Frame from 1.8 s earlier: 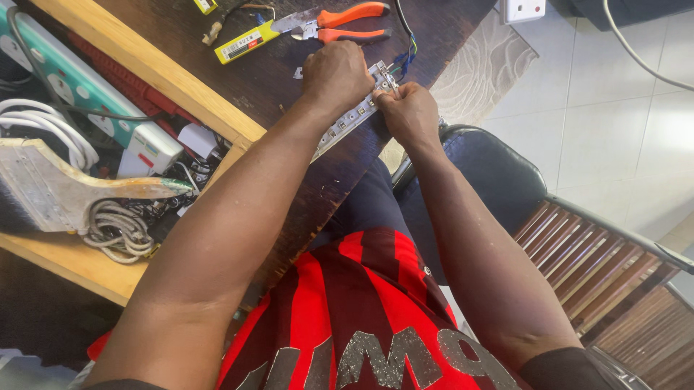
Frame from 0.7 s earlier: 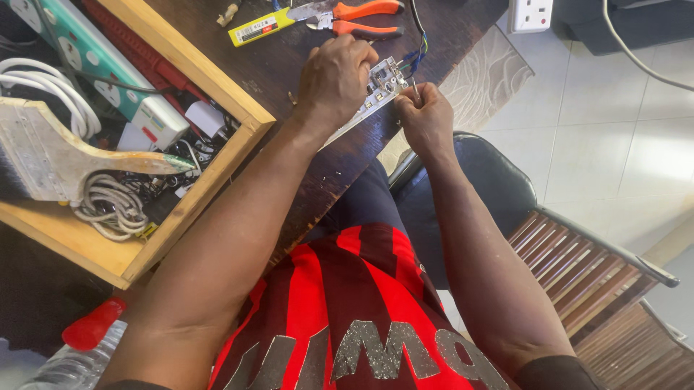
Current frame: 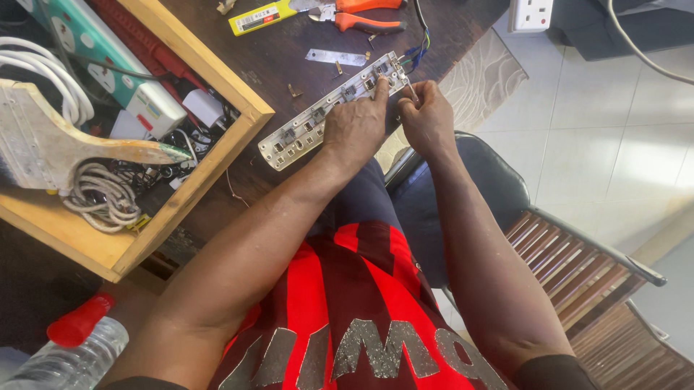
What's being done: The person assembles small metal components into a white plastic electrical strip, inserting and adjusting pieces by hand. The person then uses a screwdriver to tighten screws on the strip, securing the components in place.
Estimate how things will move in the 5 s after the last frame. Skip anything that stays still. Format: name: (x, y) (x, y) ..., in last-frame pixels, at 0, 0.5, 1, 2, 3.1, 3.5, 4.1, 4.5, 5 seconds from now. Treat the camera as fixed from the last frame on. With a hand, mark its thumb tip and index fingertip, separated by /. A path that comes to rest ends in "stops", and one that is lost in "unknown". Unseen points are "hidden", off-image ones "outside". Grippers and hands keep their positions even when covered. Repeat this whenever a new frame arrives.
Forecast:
left hand: (375, 108)/(379, 74) (374, 99)/(378, 81) (377, 92)/(382, 74) (334, 75)/(340, 73) (369, 108)/(367, 108) (366, 77)/(366, 72) (385, 58)/(387, 63) (386, 61)/(384, 65) (385, 69)/(384, 63)
right hand: (405, 99)/(410, 95) (400, 94)/(402, 93) (397, 91)/(398, 87) (391, 109)/(383, 84) (402, 90)/(396, 75) (390, 89)/(391, 82) (393, 93)/(398, 85) (384, 92)/(392, 85) (382, 92)/(391, 83)

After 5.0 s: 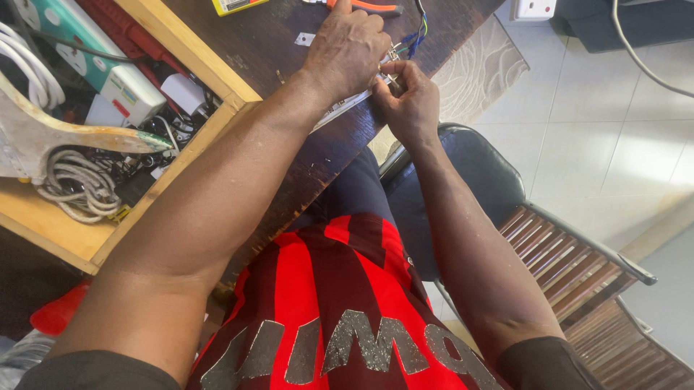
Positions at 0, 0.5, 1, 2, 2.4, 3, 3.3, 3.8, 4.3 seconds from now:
clear-handled screwdriver: (400, 87) (399, 86) (406, 85) (407, 78) stops
right hand: (375, 82)/(385, 72) (375, 82)/(385, 72) (388, 79)/(385, 71) (390, 78)/(387, 72) (391, 80)/(386, 69) (391, 75)/(386, 72) (382, 74)/(387, 68) stops

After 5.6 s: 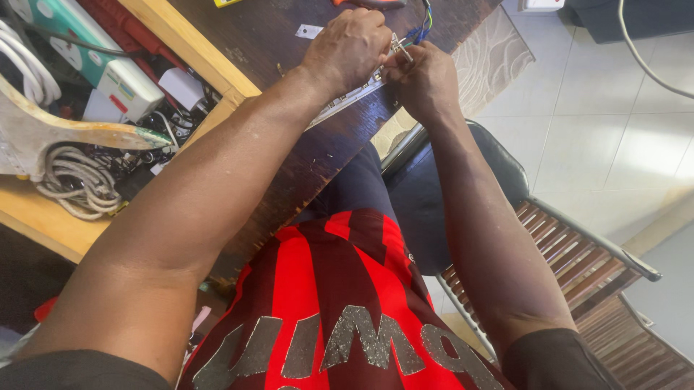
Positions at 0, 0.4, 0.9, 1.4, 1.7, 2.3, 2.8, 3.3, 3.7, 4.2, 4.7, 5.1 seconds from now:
white plastic electrical strip: (336, 99) (336, 97) (337, 98) (338, 97) (337, 96) (345, 94) stops
clear-handled screwdriver: (413, 63) (413, 64) (412, 61) (411, 64) (413, 64) (426, 102) (426, 98) (425, 95) stops
left hand: (386, 59)/(380, 47) (389, 57)/(382, 48) (386, 60)/(380, 50) (385, 59)/(378, 50) (384, 51)/(380, 50) (388, 59)/(379, 54) (389, 59)/(380, 51) (388, 56)/(380, 51) (388, 58)/(380, 48) (381, 54)/(375, 45) (375, 47)/(374, 44) (374, 33)/(370, 32)
right hand: (389, 69)/(396, 66) (388, 69)/(393, 70) (390, 70)/(394, 72) (390, 71)/(396, 68) (387, 66)/(400, 61) (389, 87)/(390, 101) (392, 81)/(388, 95) (392, 79)/(387, 89) stops

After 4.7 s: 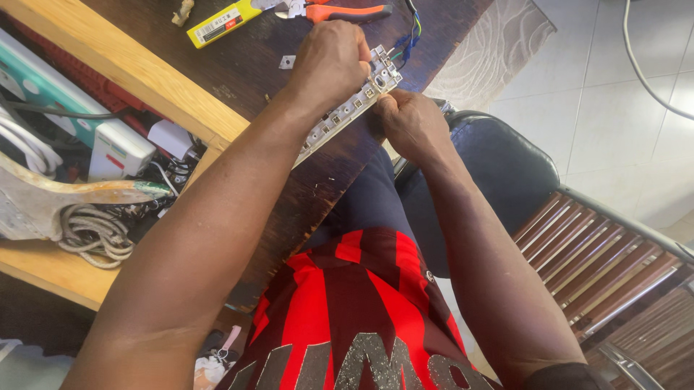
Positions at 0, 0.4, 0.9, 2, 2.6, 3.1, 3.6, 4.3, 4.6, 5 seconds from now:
white plastic electrical strip: (338, 113) (338, 112) (336, 113) (323, 111) stops
clear-handled screwdriver: (423, 104) (424, 104) (454, 104) (454, 65) (453, 60) (452, 60) (451, 61) (454, 69) (454, 67) (453, 63)
left hand: (364, 63)/(362, 61) (361, 49)/(357, 48) (368, 62)/(364, 58) (366, 68)/(359, 62) (367, 67)/(359, 63) (368, 70)/(359, 67) (369, 72)/(360, 63) (366, 91)/(366, 75) stops
right hand: (384, 95)/(380, 107) (381, 96)/(378, 108) (393, 87)/(406, 92) (389, 78)/(397, 76) (387, 77)/(400, 70) (386, 77)/(399, 70) (387, 79)/(399, 71) (391, 83)/(403, 75) (391, 84)/(402, 77) (391, 80)/(397, 72)

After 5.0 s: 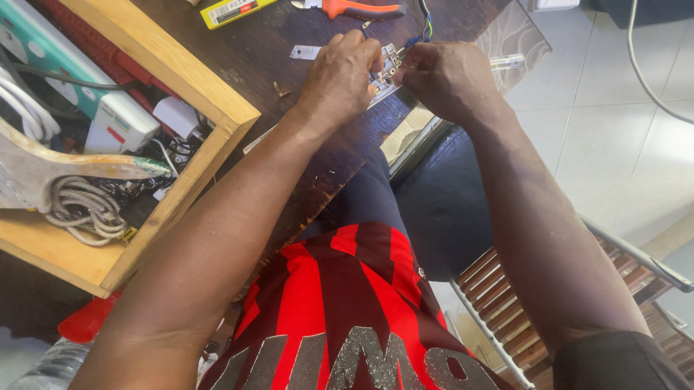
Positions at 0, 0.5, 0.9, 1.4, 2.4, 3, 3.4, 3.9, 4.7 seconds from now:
left hand: (372, 85)/(375, 67) (370, 85)/(374, 68) (373, 84)/(374, 68) (375, 85)/(374, 69) (369, 87)/(374, 70) (369, 84)/(374, 68) (372, 85)/(375, 66) (382, 92)/(377, 73) (381, 88)/(378, 83)

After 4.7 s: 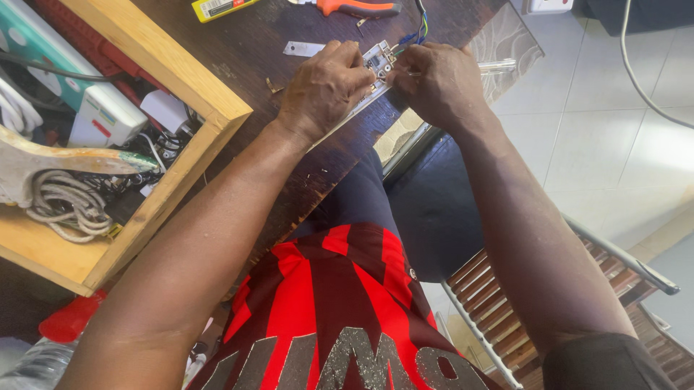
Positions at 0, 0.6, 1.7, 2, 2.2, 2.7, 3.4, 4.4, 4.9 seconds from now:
clear-handled screwdriver: (454, 69) (459, 66) (459, 72) (454, 74) (453, 73) (454, 72) (454, 77) (451, 80) (450, 91)
left hand: (374, 87)/(370, 82) (372, 86)/(373, 83) (361, 81)/(359, 88) (363, 82)/(366, 83) (359, 82)/(363, 84) (365, 83)/(367, 81) (364, 86)/(358, 90) (361, 90)/(362, 84) (369, 90)/(371, 86)

